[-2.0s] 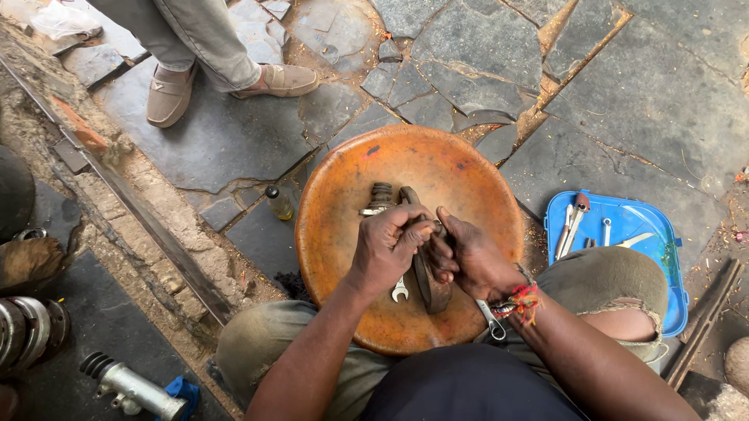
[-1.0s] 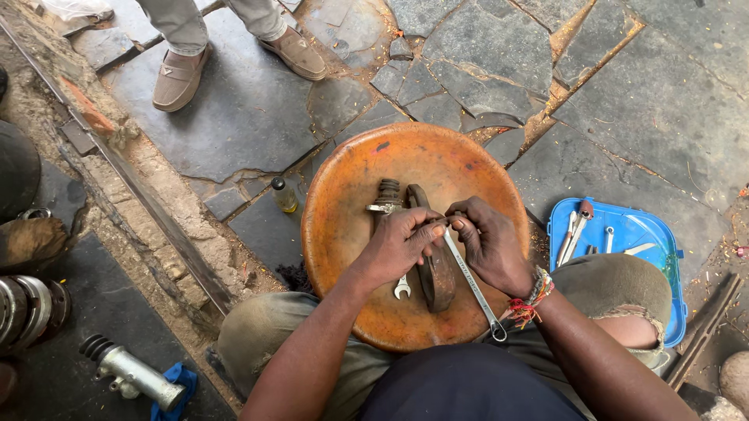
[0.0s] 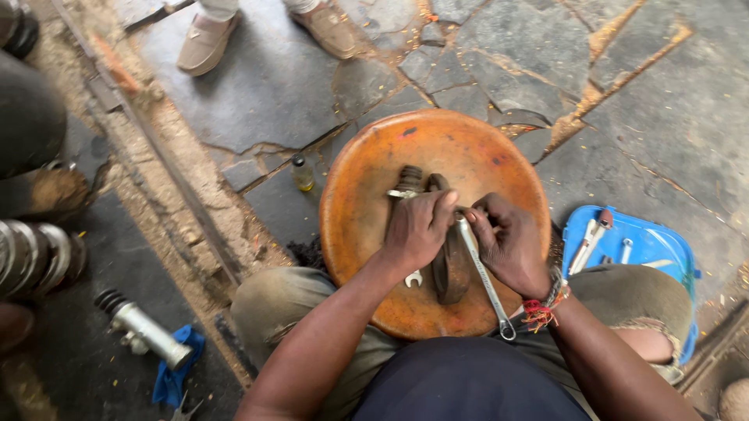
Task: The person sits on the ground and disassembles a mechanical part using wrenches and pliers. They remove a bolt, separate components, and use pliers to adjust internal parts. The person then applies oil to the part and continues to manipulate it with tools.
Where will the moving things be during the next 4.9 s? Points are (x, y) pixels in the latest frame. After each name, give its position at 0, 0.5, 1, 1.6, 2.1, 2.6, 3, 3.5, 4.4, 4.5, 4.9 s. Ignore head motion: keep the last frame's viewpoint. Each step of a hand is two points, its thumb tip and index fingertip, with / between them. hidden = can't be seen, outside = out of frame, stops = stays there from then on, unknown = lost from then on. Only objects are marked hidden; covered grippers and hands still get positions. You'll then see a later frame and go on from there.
small dark bolt: (461, 210) (446, 205) (451, 209) (457, 213) (461, 211) (477, 203) (472, 214) stops
grey flanged metal cylinder body: (404, 196) hidden hidden hidden hidden (409, 210) (412, 214) (439, 216) (468, 272) (462, 276) (438, 295)
ribbed rubber boot with wire ring: (411, 177) (411, 177) (411, 177) (411, 177) (411, 177) (412, 169) (412, 173) (412, 165) (420, 237) (409, 246) (400, 276)
left hand: (459, 198)/(454, 205) (438, 188)/(440, 206) (452, 192)/(458, 195) (448, 197)/(446, 217) (446, 188)/(445, 214) (421, 196)/(384, 170) (422, 204)/(394, 179) (440, 202)/(416, 178) (446, 236)/(438, 232) (442, 244)/(430, 237) (432, 277)/(418, 268)
right hand: (471, 212)/(475, 219) (455, 220)/(461, 211) (470, 197)/(464, 207) (476, 214)/(470, 212) (475, 217)/(464, 218) (485, 225)/(486, 208) (470, 238)/(468, 224) (452, 257)/(475, 196) (463, 294)/(468, 253) (452, 296)/(461, 259) (436, 310)/(445, 287)

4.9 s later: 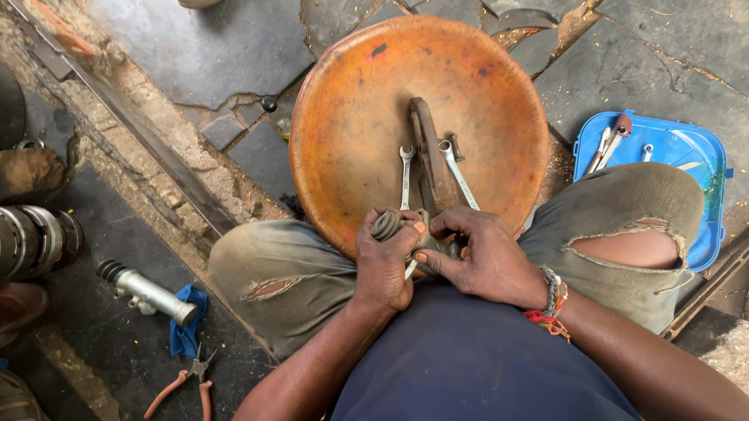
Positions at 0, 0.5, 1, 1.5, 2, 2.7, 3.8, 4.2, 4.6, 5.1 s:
grey flanged metal cylinder body: (421, 242) (418, 243) (414, 255) (419, 261) (419, 264) (419, 259) (422, 247) (433, 233) (430, 236) (423, 240)
ribbed rubber boot with wire ring: (386, 226) (378, 215) (381, 221) (380, 224) (378, 228) (379, 232) (379, 226) (403, 203) (397, 205) (396, 201)
left hand: (416, 224)/(402, 215) (409, 217)/(389, 209) (408, 222)/(392, 215) (406, 225)/(393, 217) (398, 216)/(392, 215) (401, 222)/(391, 220) (403, 236)/(399, 217) (426, 210)/(419, 189) (414, 198)/(418, 200) (412, 197)/(413, 200)
right hand: (420, 257)/(431, 233) (409, 248)/(421, 205) (411, 246)/(411, 219) (410, 245)/(416, 217) (408, 247)/(417, 227) (403, 262)/(412, 222) (417, 272)/(422, 212) (423, 255)/(439, 190) (423, 261)/(432, 192) (421, 267)/(428, 197)

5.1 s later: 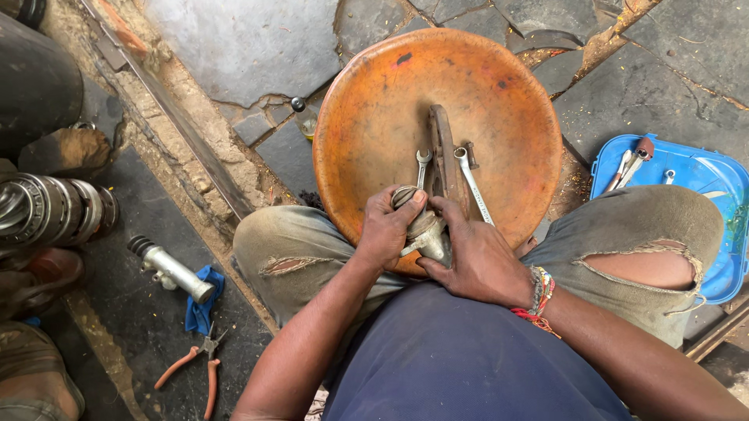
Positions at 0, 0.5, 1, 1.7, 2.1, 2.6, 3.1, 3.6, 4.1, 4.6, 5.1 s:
grey flanged metal cylinder body: (429, 237) (431, 238) (436, 235) (429, 238) (429, 246) (412, 250) (432, 252) (445, 248) (441, 241) (452, 232) (486, 215)
ribbed rubber boot with wire ring: (406, 199) (407, 206) (406, 201) (404, 200) (402, 208) (390, 203) (383, 224) (400, 217) (401, 210) (391, 200) (398, 195)
left hand: (421, 196)/(423, 199) (425, 207)/(425, 195) (426, 212)/(409, 186) (416, 197)/(419, 200) (419, 205)/(416, 201) (398, 189)/(402, 195) (374, 200)/(388, 203) (376, 191)/(399, 194) (369, 186)/(405, 194) (369, 185)/(387, 186) (373, 180)/(404, 183)
right hand: (425, 263)/(437, 195) (425, 261)/(436, 196) (431, 269)/(435, 188) (427, 271)/(433, 191) (428, 282)/(431, 196) (431, 286)/(412, 208) (431, 275)/(446, 198) (429, 272)/(443, 207) (426, 275)/(439, 213) (436, 258)/(451, 210) (475, 213)/(478, 178)

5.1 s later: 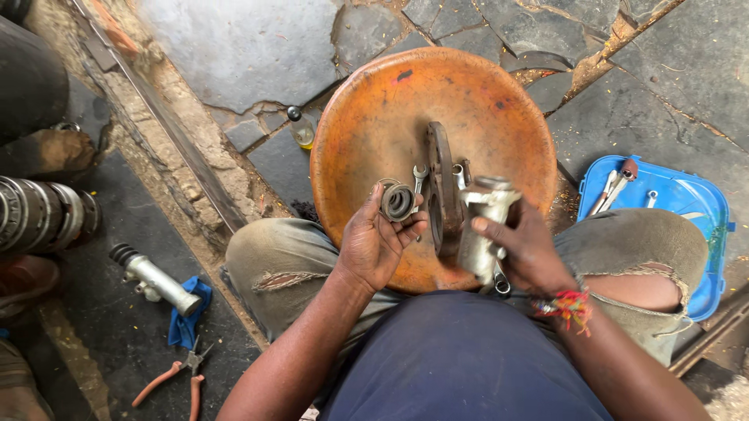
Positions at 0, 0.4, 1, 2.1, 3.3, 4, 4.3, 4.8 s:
grey flanged metal cylinder body: (486, 226) (501, 184) (489, 164) (475, 170) (458, 168) stops
ribbed rubber boot with wire ring: (398, 202) (392, 182) (393, 157) (398, 162) hidden (393, 178) stops
rusty bracket plate with large holes: (442, 192) (442, 192) (442, 192) (442, 192) (469, 169) (303, 149) (126, 150) (175, 253)
left hand: (373, 186)/(405, 191) (381, 166)/(391, 168) (406, 165)/(401, 149) (404, 167)/(397, 147) (437, 165)/(432, 164) (304, 181)/(295, 150) (179, 193)/(147, 179) (186, 258)/(168, 251)
right hand: (475, 223)/(478, 188) (487, 181)/(496, 155) (473, 165)/(495, 146) (477, 171)/(508, 141) (510, 188)/(508, 191) (450, 181)/(437, 139) (499, 158)/(499, 145) (502, 157)/(506, 148)

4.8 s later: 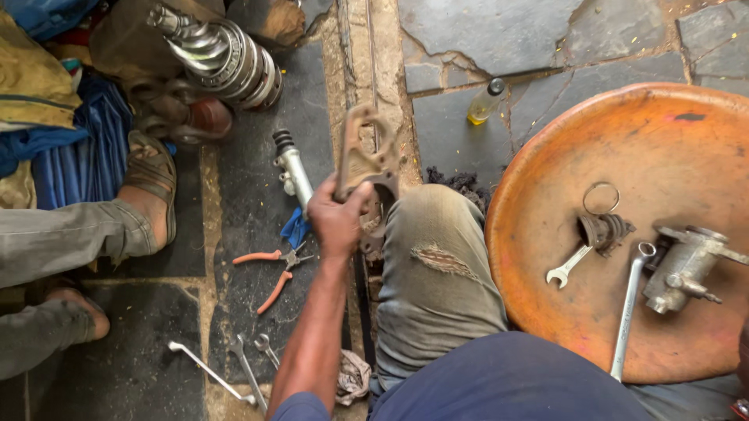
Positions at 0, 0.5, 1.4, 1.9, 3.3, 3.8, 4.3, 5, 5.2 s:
rusty bracket plate with large holes: (366, 178) (343, 225) (347, 231) stops
orange-handled pliers: (279, 268) (279, 268) (269, 292) (278, 304) stops
left hand: (366, 185)/(354, 170) (325, 224)/(328, 218) (274, 271)/(253, 267) (419, 223)/(462, 208) (549, 242)/(561, 260) (548, 235)/(557, 256) (545, 234)/(554, 253) (541, 233)/(554, 249) (545, 231)/(554, 247)
right hand: (731, 286)/(740, 278) (680, 272)/(700, 263) (653, 271)/(680, 255) (696, 278)/(707, 260) unknown

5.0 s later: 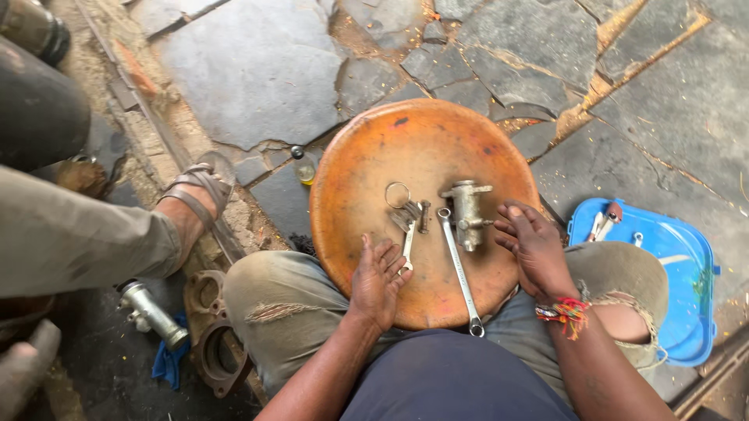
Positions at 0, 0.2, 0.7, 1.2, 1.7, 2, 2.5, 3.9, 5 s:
grey flanged metal cylinder body: (468, 213) (468, 213) (466, 202) (462, 195) (455, 200) (446, 221) (436, 259) (422, 263) (434, 263)
left hand: (363, 239)/(392, 241) (362, 237)/(390, 240) (367, 237)/(393, 238) (374, 241)/(399, 241) (373, 244)/(390, 241) (409, 263)/(393, 230) (420, 279)/(415, 251) (433, 286)/(420, 243) (424, 266)/(412, 243)
right hand: (514, 212)/(506, 205) (496, 217)/(501, 205) (460, 224)/(487, 199) (445, 210)/(477, 192) (446, 215)/(464, 197) (437, 247)/(446, 215) (429, 273)/(429, 234) (425, 290)/(420, 238) (437, 272)/(423, 244)

